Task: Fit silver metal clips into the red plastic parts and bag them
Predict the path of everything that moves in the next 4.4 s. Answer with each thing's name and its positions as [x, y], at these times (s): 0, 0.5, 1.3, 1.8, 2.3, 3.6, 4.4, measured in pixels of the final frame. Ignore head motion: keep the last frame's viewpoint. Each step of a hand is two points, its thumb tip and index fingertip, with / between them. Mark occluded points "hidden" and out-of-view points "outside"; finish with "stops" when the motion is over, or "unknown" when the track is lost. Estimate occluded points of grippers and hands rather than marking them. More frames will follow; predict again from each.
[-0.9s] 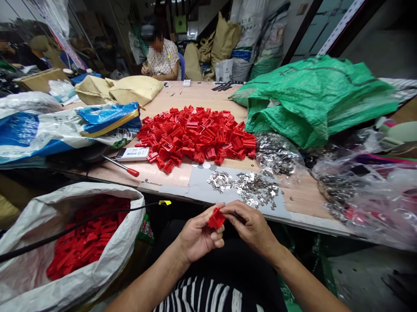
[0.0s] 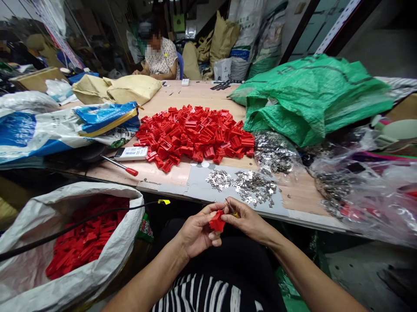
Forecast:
red plastic part: [217, 221] [216, 214] [203, 205] [202, 204] [204, 201] [203, 193] [206, 192]
thin metal pick tool: [233, 209] [232, 205] hidden hidden hidden [217, 197] [218, 198]
silver metal clip: hidden hidden hidden [221, 188] [214, 201] hidden hidden
left hand: [217, 213]/[223, 206] [222, 223]/[222, 205] [208, 210]/[201, 201] [207, 208]/[202, 198] [208, 206]/[205, 190] [207, 198]/[209, 185] [212, 196]/[209, 179]
right hand: [220, 214]/[228, 216] [222, 208]/[229, 210] [222, 190]/[221, 190] [224, 189]/[222, 189] [218, 198]/[214, 200] [220, 200]/[213, 195] [216, 201]/[211, 201]

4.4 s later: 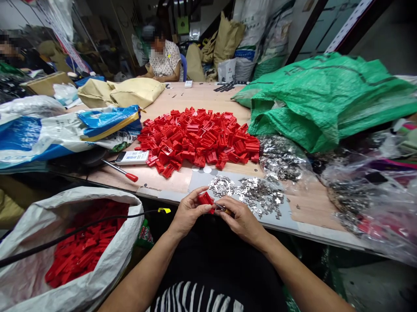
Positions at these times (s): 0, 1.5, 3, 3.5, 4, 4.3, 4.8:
red plastic part: [207, 201] [203, 199] [202, 204] [214, 220] [217, 236] [217, 238] [198, 264]
left hand: [213, 206]/[210, 187] [210, 207]/[210, 193] [211, 209]/[209, 198] [208, 210]/[211, 213] [215, 228]/[213, 231] [214, 228]/[214, 231] [202, 260]/[193, 263]
right hand: [217, 210]/[212, 211] [221, 207]/[215, 203] [223, 208]/[218, 207] [223, 226]/[212, 212] [228, 237]/[216, 228] [226, 239]/[217, 235] [222, 247]/[221, 227]

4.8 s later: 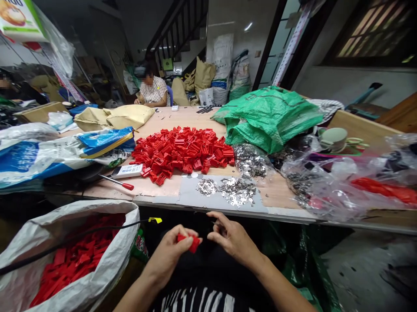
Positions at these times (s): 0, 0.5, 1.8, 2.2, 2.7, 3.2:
red plastic part: hidden hidden [176, 187] [192, 208] [201, 214] [196, 209]
thin metal pick tool: hidden hidden hidden [226, 194] [230, 202] [236, 205]
silver metal clip: hidden hidden [225, 196] [218, 201] [216, 208] [218, 205]
right hand: [210, 231]/[208, 217] [229, 193]/[228, 193] [224, 190]/[225, 191] [217, 197]/[220, 200] [218, 204]/[217, 205] [222, 206]/[221, 206]

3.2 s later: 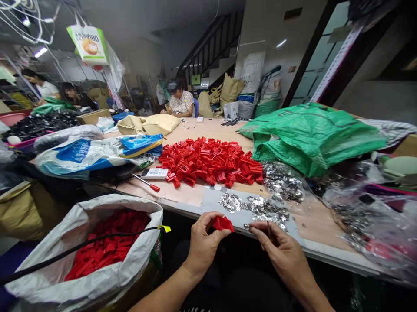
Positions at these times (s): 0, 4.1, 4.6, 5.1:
red plastic part: [223, 224] hidden hidden [231, 213]
left hand: [231, 229]/[224, 216] [170, 184]/[187, 183] unknown

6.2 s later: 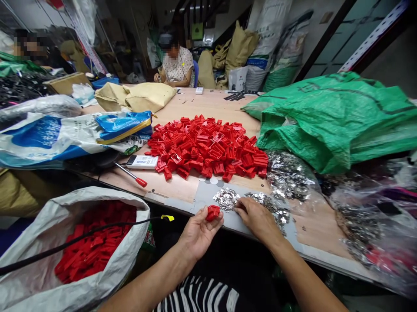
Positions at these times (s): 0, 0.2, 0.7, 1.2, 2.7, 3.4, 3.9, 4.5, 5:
red plastic part: [212, 213] [214, 214] [218, 218] [219, 220] [211, 214] [212, 213] [210, 214] [214, 219] [219, 229]
thin metal pick tool: hidden hidden [250, 207] [239, 213] [221, 216] [220, 219] [221, 217] [226, 217] hidden
silver metal clip: hidden hidden [236, 205] [226, 214] hidden hidden hidden hidden hidden
left hand: [207, 207]/[208, 210] [208, 208]/[208, 209] [225, 224]/[216, 209] [225, 225]/[225, 214] [214, 219]/[220, 207] [215, 219]/[219, 209] [216, 220]/[216, 211] [210, 211]/[212, 213] [215, 223]/[213, 228]
right hand: [239, 208]/[239, 210] [240, 210]/[240, 211] [238, 207]/[238, 209] [226, 214]/[228, 218] [225, 220]/[222, 218] [226, 221]/[220, 222] [225, 220]/[220, 218] [223, 222]/[215, 210] [230, 215]/[222, 221]

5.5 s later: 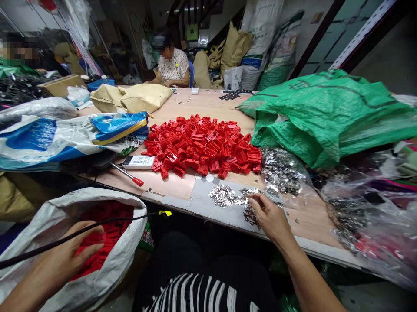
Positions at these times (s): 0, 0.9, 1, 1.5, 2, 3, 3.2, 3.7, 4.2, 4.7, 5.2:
red plastic part: hidden hidden hidden [204, 174] [195, 180] [215, 204] [216, 207] [216, 208] [219, 216] [220, 232] [219, 231]
thin metal pick tool: hidden hidden hidden hidden hidden hidden hidden hidden [242, 210] [238, 224] [235, 225]
silver metal clip: hidden hidden hidden hidden [240, 201] [226, 206] [222, 207] hidden hidden hidden hidden
right hand: [250, 199]/[247, 199] [239, 209]/[239, 212] [239, 210]/[238, 213] [239, 209]/[239, 212] [241, 204]/[242, 206] [229, 207]/[227, 210] [228, 208]/[225, 210] [230, 205]/[223, 203] [224, 210]/[230, 211] [228, 228]/[229, 225] [229, 232]/[226, 228]

